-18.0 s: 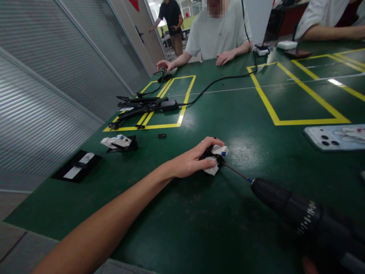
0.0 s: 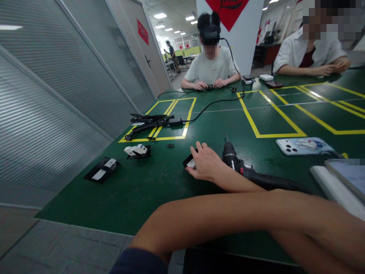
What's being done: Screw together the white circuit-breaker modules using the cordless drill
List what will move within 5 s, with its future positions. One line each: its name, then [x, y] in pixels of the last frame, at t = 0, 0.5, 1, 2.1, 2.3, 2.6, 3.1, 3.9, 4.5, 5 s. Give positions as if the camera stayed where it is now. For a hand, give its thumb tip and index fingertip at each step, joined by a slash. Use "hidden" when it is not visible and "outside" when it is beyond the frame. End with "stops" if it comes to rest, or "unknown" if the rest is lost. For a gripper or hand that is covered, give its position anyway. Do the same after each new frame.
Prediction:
white circuit-breaker module: [192, 163] [189, 163] hidden [206, 145] [198, 136] [179, 127] [160, 121] [157, 121] [172, 124] [203, 143]
black mounting bracket: [188, 162] [185, 162] hidden [202, 149] [194, 141] [178, 133] [159, 127] [157, 127] [170, 130] [199, 145]
small black plastic clip: hidden hidden hidden [217, 143] [222, 144] [222, 143] [193, 146] [168, 153] hidden hidden
left hand: outside/[349, 236] outside/[351, 243] [221, 157]/[214, 152] [205, 149]/[207, 143] [198, 141]/[197, 136] [181, 131]/[178, 127] [164, 125]/[159, 121] [162, 124]/[157, 121] [175, 128]/[172, 124] [202, 147]/[203, 139]
right hand: [188, 167]/[193, 149] [186, 169]/[190, 143] [198, 151]/[203, 151] [215, 149]/[212, 135] [222, 146]/[214, 136] [222, 144]/[216, 137] [200, 150]/[186, 143] [171, 151]/[170, 152] [189, 143]/[185, 140] [211, 144]/[206, 139]

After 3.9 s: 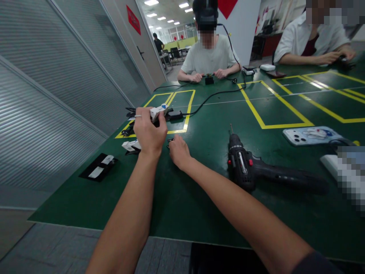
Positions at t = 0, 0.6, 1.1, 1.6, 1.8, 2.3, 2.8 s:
white circuit-breaker module: [158, 111] [174, 114] [208, 135] [213, 122] [211, 126] [208, 129] [206, 132]
black mounting bracket: [157, 118] [172, 121] [205, 136] [180, 123] [136, 142] [137, 163] [141, 163]
small black plastic clip: [170, 147] hidden hidden hidden [179, 144] stops
left hand: [163, 115]/[157, 111] [178, 118]/[174, 115] [208, 139]/[209, 130] [182, 125]/[177, 118] [136, 139]/[128, 134] [139, 163]/[133, 157] [137, 165]/[136, 155]
right hand: [173, 145]/[172, 147] [193, 134]/[190, 131] [216, 136]/[212, 130] [221, 128]/[222, 121] [218, 130]/[219, 124] [217, 132]/[217, 126] [214, 136]/[213, 129]

